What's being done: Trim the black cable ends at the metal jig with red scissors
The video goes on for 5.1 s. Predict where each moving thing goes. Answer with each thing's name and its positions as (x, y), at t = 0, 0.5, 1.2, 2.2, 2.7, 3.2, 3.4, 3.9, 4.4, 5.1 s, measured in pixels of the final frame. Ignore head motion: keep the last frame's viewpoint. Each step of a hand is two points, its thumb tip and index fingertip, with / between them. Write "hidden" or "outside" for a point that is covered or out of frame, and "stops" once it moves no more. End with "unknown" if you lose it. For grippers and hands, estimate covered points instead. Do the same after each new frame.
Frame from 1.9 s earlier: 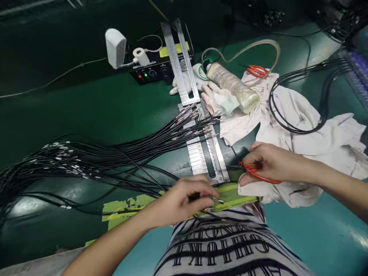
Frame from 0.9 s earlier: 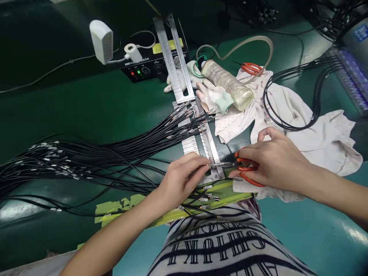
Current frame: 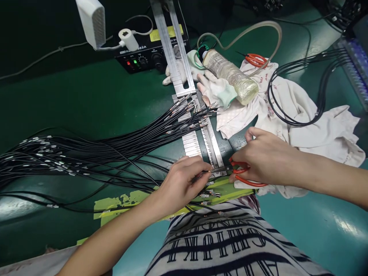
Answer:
red-handled scissors: (238, 171) (244, 163) (244, 154) (233, 170) (233, 171) (232, 175) (231, 175) (232, 176) (235, 166) (234, 166)
black cable with metal tip: (204, 172) (202, 194) hidden hidden hidden hidden hidden hidden hidden hidden
black cable with metal tip: hidden hidden (191, 134) (196, 172) (196, 174) (198, 177) (198, 177) (198, 177) (197, 171) (203, 167)
left hand: (210, 173)/(213, 173) (208, 199)/(214, 198) (194, 134)/(195, 134) (203, 173)/(206, 176) (203, 175)/(205, 178) (203, 177)/(205, 179) (204, 178)/(206, 181) (204, 178)/(206, 180) (203, 173)/(207, 173) (200, 170)/(207, 166)
right hand: (235, 168)/(251, 168) (232, 173)/(258, 165) (233, 161)/(260, 157) (225, 175)/(246, 170) (223, 177)/(247, 173) (224, 177)/(245, 173) (226, 176)/(245, 175) (222, 181)/(244, 176) (223, 171)/(248, 170) (225, 170)/(243, 163)

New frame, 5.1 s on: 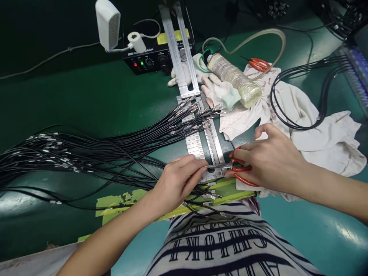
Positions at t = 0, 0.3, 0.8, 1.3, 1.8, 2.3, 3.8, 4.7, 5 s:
red-handled scissors: (237, 167) (235, 167) (233, 171) (233, 173) (245, 162) (243, 156) (236, 170) (235, 174) (239, 170)
black cable with metal tip: (206, 167) (205, 169) (204, 172) (204, 175) hidden hidden hidden hidden hidden
black cable with metal tip: hidden hidden hidden hidden hidden (200, 123) (203, 171) (204, 176) (203, 172)
left hand: (203, 170)/(210, 166) (203, 172)/(209, 171) (202, 174)/(209, 173) (202, 176)/(209, 175) (199, 159)/(203, 158) (201, 130)/(202, 131) (208, 172)/(211, 174) (210, 176)/(212, 178) (211, 175)/(212, 171)
right hand: (228, 171)/(245, 164) (230, 165)/(245, 165) (230, 170)/(246, 170) (228, 177)/(247, 177) (232, 172)/(257, 165) (230, 164)/(256, 158) (233, 171)/(248, 170) (231, 175)/(246, 172) (227, 175)/(252, 173)

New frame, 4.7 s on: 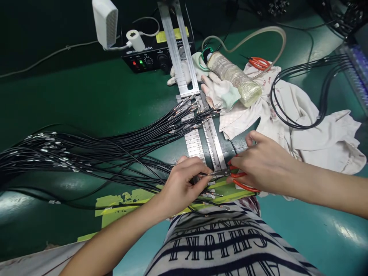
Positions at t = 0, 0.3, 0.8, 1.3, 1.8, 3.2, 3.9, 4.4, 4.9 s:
red-handled scissors: (235, 173) (238, 169) (241, 166) (236, 166) (235, 170) (243, 154) (225, 163) (222, 164) (220, 164)
black cable with metal tip: (204, 176) (203, 172) (209, 166) (207, 168) (207, 171) hidden hidden hidden hidden
black cable with metal tip: hidden hidden hidden hidden hidden (190, 126) (188, 167) stops
left hand: (210, 175)/(212, 177) (210, 175)/(211, 171) (207, 170)/(214, 164) (208, 170)/(213, 171) (207, 174)/(213, 173) (189, 131)/(190, 132) (192, 168)/(197, 167) (192, 169)/(195, 169) (192, 170)/(194, 170)
right hand: (231, 174)/(246, 171) (227, 175)/(252, 172) (231, 167)/(250, 163) (231, 164)/(245, 163) (235, 165)/(247, 168) (229, 159)/(256, 157) (214, 166)/(232, 161) (223, 160)/(234, 161) (211, 168)/(233, 163)

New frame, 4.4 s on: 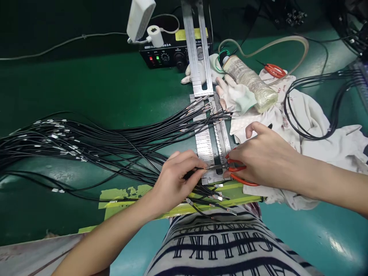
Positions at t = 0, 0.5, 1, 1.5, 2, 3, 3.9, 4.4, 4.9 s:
red-handled scissors: (234, 167) (232, 167) (232, 169) (232, 170) (236, 165) (269, 152) (254, 171) (253, 173) (251, 175)
black cable with metal tip: hidden hidden hidden hidden hidden (217, 127) (221, 171) (221, 174) (220, 176)
left hand: (204, 169)/(207, 170) (204, 171)/(206, 171) (205, 171)/(207, 172) (206, 171)/(208, 171) (205, 174)/(208, 173) (221, 129)/(222, 129) (227, 173)/(232, 174) (228, 175)/(231, 177) (227, 177)/(230, 179)
right hand: (235, 164)/(246, 166) (223, 171)/(245, 167) (226, 170)/(243, 167) (230, 166)/(241, 169) (224, 170)/(248, 167) (253, 155)/(280, 160) (249, 173)/(265, 169) (254, 173)/(266, 173) (253, 173)/(266, 175)

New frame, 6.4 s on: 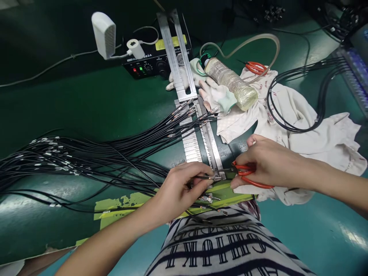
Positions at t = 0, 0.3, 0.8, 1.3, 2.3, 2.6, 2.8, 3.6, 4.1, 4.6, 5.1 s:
red-handled scissors: (243, 171) (245, 167) (239, 174) (238, 178) (261, 142) (238, 133) (237, 131) (239, 131) (241, 129) (251, 135) (240, 161)
black cable with metal tip: (205, 177) (211, 171) (211, 176) (210, 180) hidden hidden hidden hidden hidden hidden hidden
black cable with metal tip: hidden hidden hidden hidden hidden hidden hidden hidden hidden (177, 133) (204, 159)
left hand: (211, 180)/(214, 177) (207, 178)/(216, 171) (211, 177)/(215, 180) (209, 181)/(215, 182) (180, 162)/(183, 158) (174, 154)/(175, 144) (170, 150)/(172, 153) (170, 147)/(174, 149) (179, 138)/(180, 137) (178, 135)/(181, 137) (203, 162)/(209, 160)
right hand: (230, 179)/(257, 173) (236, 174)/(263, 171) (231, 178)/(250, 172) (236, 177)/(252, 178) (261, 145)/(258, 146) (244, 138)/(237, 130) (243, 133)/(239, 130) (243, 133)/(238, 131) (247, 133)/(239, 129) (246, 136)/(244, 130) (227, 169)/(236, 162)

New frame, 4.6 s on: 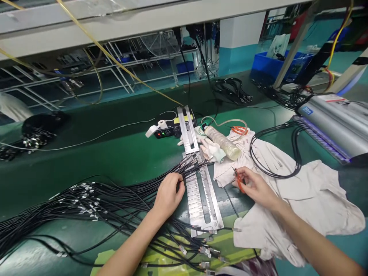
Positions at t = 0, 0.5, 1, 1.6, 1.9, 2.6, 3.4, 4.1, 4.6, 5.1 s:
red-handled scissors: (239, 180) (230, 205) (228, 205) (224, 205) (228, 210) (228, 222) (226, 223) (227, 224) (229, 230) (228, 230)
black cable with metal tip: (182, 179) (201, 203) (199, 205) (201, 211) (200, 215) (198, 223) (199, 224) (199, 227) (200, 228) (201, 230)
left hand: (182, 181)/(184, 182) (200, 205)/(205, 203) (197, 206)/(202, 206) (203, 213)/(206, 210) (202, 216)/(205, 214) (202, 224)/(203, 223) (203, 226)/(203, 226) (203, 228)/(203, 229) stops
right hand: (234, 181)/(233, 176) (219, 212)/(228, 206) (227, 210)/(232, 203) (209, 213)/(216, 208) (221, 221)/(232, 209) (226, 225)/(239, 218) (220, 236)/(239, 221) (221, 232)/(240, 223) (228, 234)/(242, 229) (226, 236)/(244, 233)

